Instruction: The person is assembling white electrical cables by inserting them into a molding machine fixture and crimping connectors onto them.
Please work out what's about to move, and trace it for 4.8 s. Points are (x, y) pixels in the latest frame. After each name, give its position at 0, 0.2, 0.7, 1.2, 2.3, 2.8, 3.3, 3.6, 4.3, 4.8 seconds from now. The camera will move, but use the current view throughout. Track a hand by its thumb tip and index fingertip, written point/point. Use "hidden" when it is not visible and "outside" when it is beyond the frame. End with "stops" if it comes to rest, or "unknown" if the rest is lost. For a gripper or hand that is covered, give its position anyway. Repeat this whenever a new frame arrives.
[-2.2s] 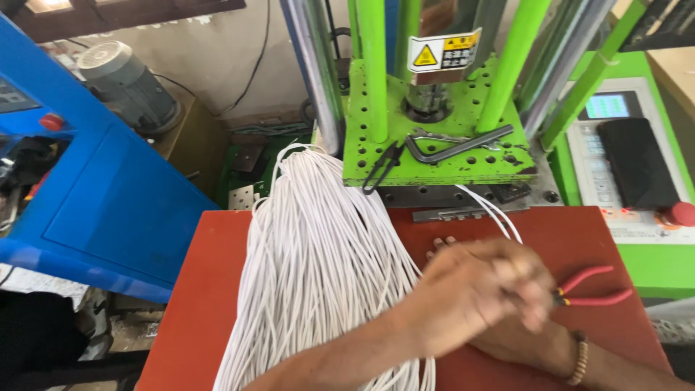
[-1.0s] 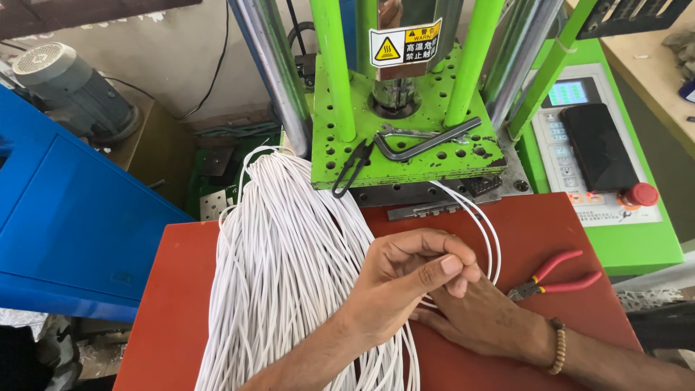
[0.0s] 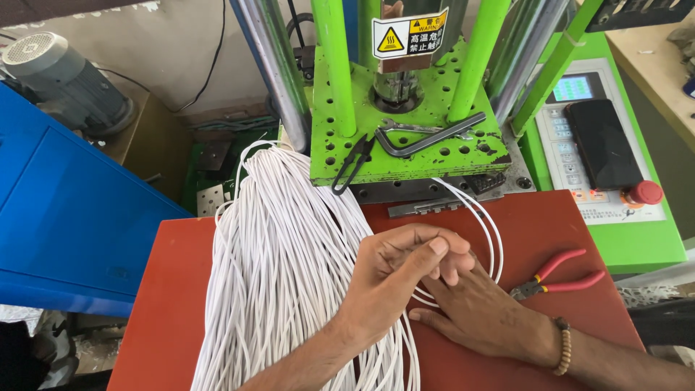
left hand: (441, 249)/(463, 250) (444, 248)/(468, 244) (449, 254)/(465, 251) (434, 242)/(440, 272) (430, 316)/(416, 249) (416, 303)/(419, 249) (414, 307)/(418, 249) (414, 306)/(417, 250) (412, 301)/(415, 249) (411, 301)/(415, 249)
right hand: (417, 316)/(412, 266) (418, 315)/(414, 265) (418, 316)/(414, 266) (419, 320)/(418, 262) (420, 323)/(420, 256) stops

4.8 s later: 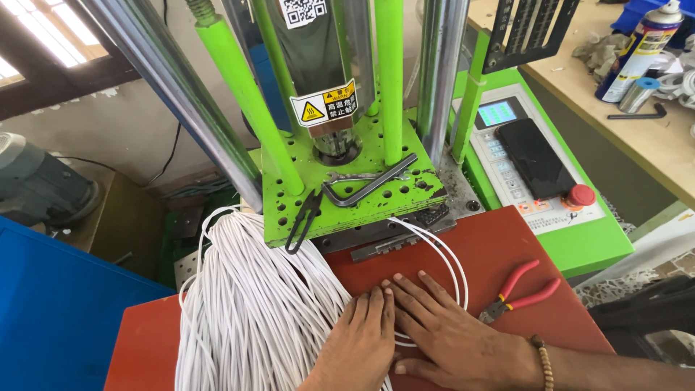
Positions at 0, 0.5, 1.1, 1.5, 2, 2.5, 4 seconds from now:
left hand: (387, 342)/(381, 288) (387, 343)/(380, 288) (386, 341)/(380, 288) (385, 343)/(380, 289) (385, 344)/(381, 288) (385, 343)/(380, 290) (401, 346)/(380, 277)
right hand: (397, 368)/(386, 301) (396, 367)/(386, 299) (396, 368)/(387, 299) (395, 369)/(385, 300) (396, 370)/(385, 299) (395, 370)/(385, 300) (386, 160)/(385, 154)

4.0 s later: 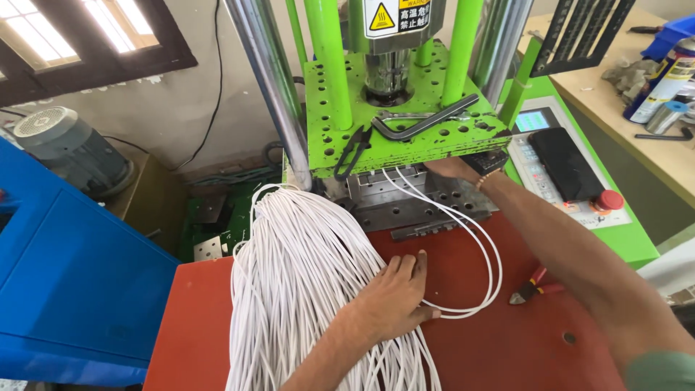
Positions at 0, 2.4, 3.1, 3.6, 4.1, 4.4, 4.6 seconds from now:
flat metal mold insert bar: (389, 174) (431, 259) (445, 255) (438, 252) (446, 248) stops
small white plastic scrap: hidden (469, 269) (469, 269) (458, 265) (549, 213) (543, 217) hidden
left hand: (436, 316)/(417, 251) outside (403, 269)/(423, 257) (400, 261)/(419, 249) (397, 261)/(415, 247) stops
right hand: (419, 151)/(418, 146) (475, 253)/(476, 247) (476, 266)/(469, 258) (481, 263)/(460, 257) (563, 221)/(567, 209) (553, 222)/(550, 212) (432, 196)/(419, 186)

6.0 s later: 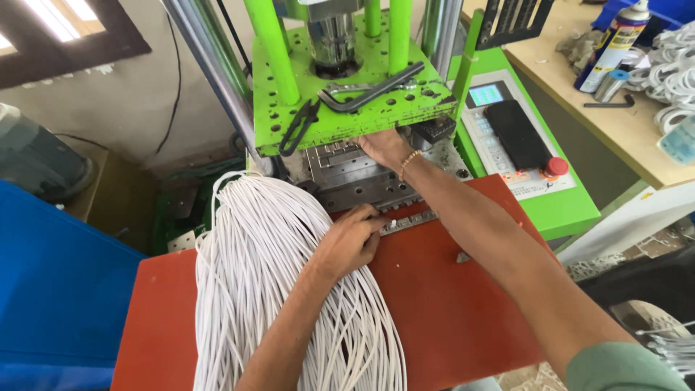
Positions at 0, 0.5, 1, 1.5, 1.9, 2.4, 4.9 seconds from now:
left hand: (371, 233)/(384, 221) (376, 234)/(386, 222) (381, 236)/(391, 224) (381, 236)/(391, 217) (444, 284)/(421, 227) (442, 298)/(410, 242) (465, 303)/(416, 266)
right hand: (353, 118)/(351, 115) (521, 181)/(520, 162) (535, 166)/(519, 147) (506, 160)/(492, 140) (512, 168)/(491, 147) (532, 197)/(507, 177) unknown

